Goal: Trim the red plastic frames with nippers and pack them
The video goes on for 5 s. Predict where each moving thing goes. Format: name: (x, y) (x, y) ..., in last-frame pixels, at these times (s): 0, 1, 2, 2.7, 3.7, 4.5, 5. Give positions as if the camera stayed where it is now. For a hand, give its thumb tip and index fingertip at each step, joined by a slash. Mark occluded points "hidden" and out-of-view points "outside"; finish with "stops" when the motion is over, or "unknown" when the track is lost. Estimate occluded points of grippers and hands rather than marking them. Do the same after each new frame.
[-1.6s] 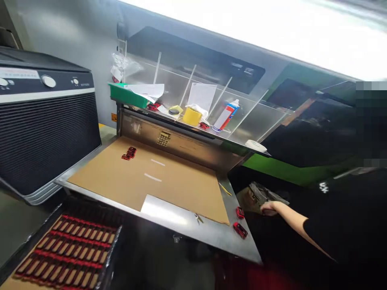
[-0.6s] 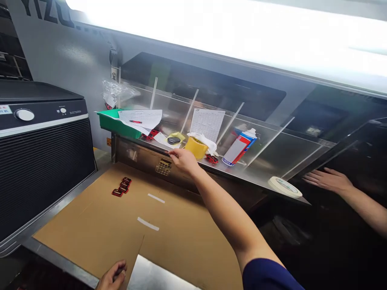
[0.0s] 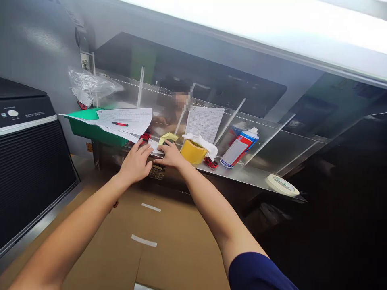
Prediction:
white printed label sheet: (154, 147) (155, 152) (158, 154) (159, 153) (149, 233) outside outside
yellow sheet of round black stickers: (167, 139) (162, 140) (159, 138) stops
left hand: (150, 161)/(153, 150) (149, 158)/(154, 153) (157, 159)/(156, 156) (154, 152)/(154, 155) (124, 249)/(136, 251) outside (188, 277)/(179, 267)
right hand: (154, 163)/(155, 150) (163, 153)/(155, 148) (161, 149)/(155, 147) (163, 160)/(160, 151) (174, 223)/(158, 230) (210, 289)/outside (210, 288)/outside

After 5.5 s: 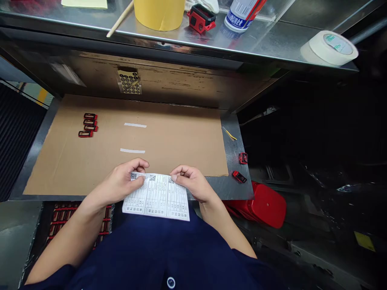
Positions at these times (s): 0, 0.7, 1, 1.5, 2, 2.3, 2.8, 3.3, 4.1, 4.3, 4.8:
white printed label sheet: (157, 197) (158, 192) (158, 194) (157, 186) (166, 199) (167, 198) (166, 202) (165, 201) (166, 198) (167, 200) (167, 193)
left hand: (143, 176)/(148, 168) (144, 175)/(147, 166) (150, 177)/(150, 166) (151, 167)/(149, 161) (158, 180)/(159, 178) (157, 180)/(156, 183) (157, 183)/(157, 187) (155, 182)/(156, 186) (156, 183)/(155, 185) (155, 183)/(157, 184) (152, 178)/(152, 179)
right hand: (170, 177)/(171, 177) (168, 183)/(166, 165) (164, 187)/(159, 179) (160, 175)/(159, 174) (160, 179)/(156, 181) (162, 179)/(160, 181) (163, 185)/(161, 189) (162, 183)/(162, 187) (163, 181)/(165, 186) (161, 183)/(169, 189) (167, 175)/(168, 178)

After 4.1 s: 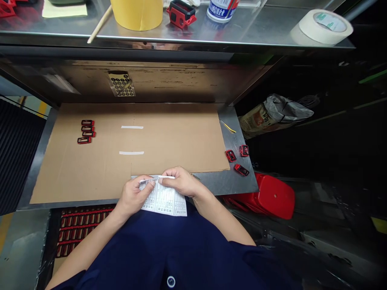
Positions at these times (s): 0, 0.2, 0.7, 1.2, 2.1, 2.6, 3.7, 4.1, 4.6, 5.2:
white printed label sheet: (164, 197) (165, 199) (165, 192) (166, 187) (168, 192) (165, 189) (162, 182) (165, 184) stops
left hand: (153, 183)/(153, 185) (153, 184)/(154, 184) (150, 179)/(150, 180) (152, 179)/(153, 178) (152, 183)/(152, 184) (148, 178)/(151, 181) (145, 170)/(150, 172) (148, 177)/(149, 179) (147, 174)/(147, 176) (152, 171)/(151, 172)
right hand: (160, 181)/(163, 185) (158, 183)/(167, 188) (163, 174)/(166, 177) (166, 173)/(171, 169) (163, 172)/(172, 181) (164, 170)/(170, 177) (168, 177)/(168, 174) (169, 177)/(166, 173) (169, 175)/(166, 172) (169, 181)/(168, 178)

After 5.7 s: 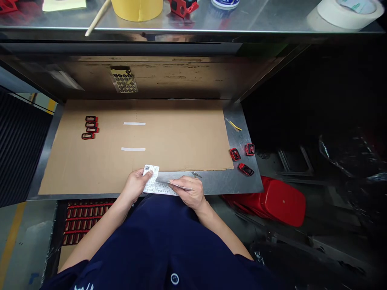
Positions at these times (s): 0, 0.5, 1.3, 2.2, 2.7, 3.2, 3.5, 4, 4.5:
white printed label sheet: (169, 185) (183, 170) (140, 161) (40, 24) (49, 19) (66, 21) (73, 25) (51, 7) (51, 7)
small white label slip: (151, 176) (146, 173) (138, 170) hidden hidden hidden hidden hidden (36, 79)
yellow sheet of round black stickers: (65, 5) (65, 5) (65, 5) (65, 5) (65, 5) outside (66, 5) outside (66, 13)
black oval case: outside outside outside outside outside (80, 7) stops
left hand: (156, 170)/(155, 175) (147, 165)/(148, 168) (138, 166)/(138, 176) (86, 63)/(95, 66) (93, 57)/(101, 58) (98, 56)/(106, 57) (96, 50)/(107, 53) (90, 50)/(100, 53) outside/(40, 22)
right hand: (168, 185)/(168, 182) (186, 170)/(184, 167) (154, 153)/(158, 149) (67, 7)/outside outside outside outside outside outside

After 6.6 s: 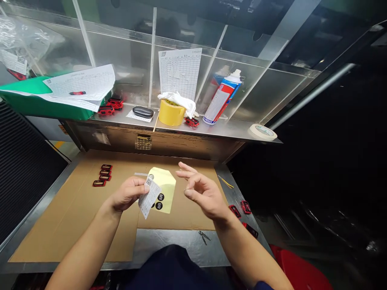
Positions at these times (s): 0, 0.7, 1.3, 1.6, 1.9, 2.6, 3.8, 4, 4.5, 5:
small white label slip: (149, 197) (132, 116) (140, 140) (132, 142) (127, 177) (172, 219) (154, 235) (153, 233) (151, 240) (150, 241)
yellow sheet of round black stickers: (161, 190) (133, 94) (134, 91) stops
round black sticker: hidden hidden hidden hidden (134, 163) (194, 192) (149, 226) (150, 224) (147, 230) (146, 231)
left hand: (151, 188)/(155, 195) (126, 109)/(126, 117) (138, 136)/(138, 143) (129, 136)/(134, 138) (127, 167)/(128, 174) (173, 222)/(172, 214) (155, 228)/(161, 227) (154, 231)/(159, 224) (152, 237)/(157, 226) (150, 238)/(155, 227)
right hand: (181, 192)/(185, 193) (139, 91)/(143, 93) (142, 101)/(140, 97) (136, 99)/(137, 96) (134, 161)/(142, 159) (185, 214)/(192, 193) (152, 225)/(153, 228) (153, 224)/(153, 227) (150, 229)/(151, 231) (148, 231)/(149, 233)

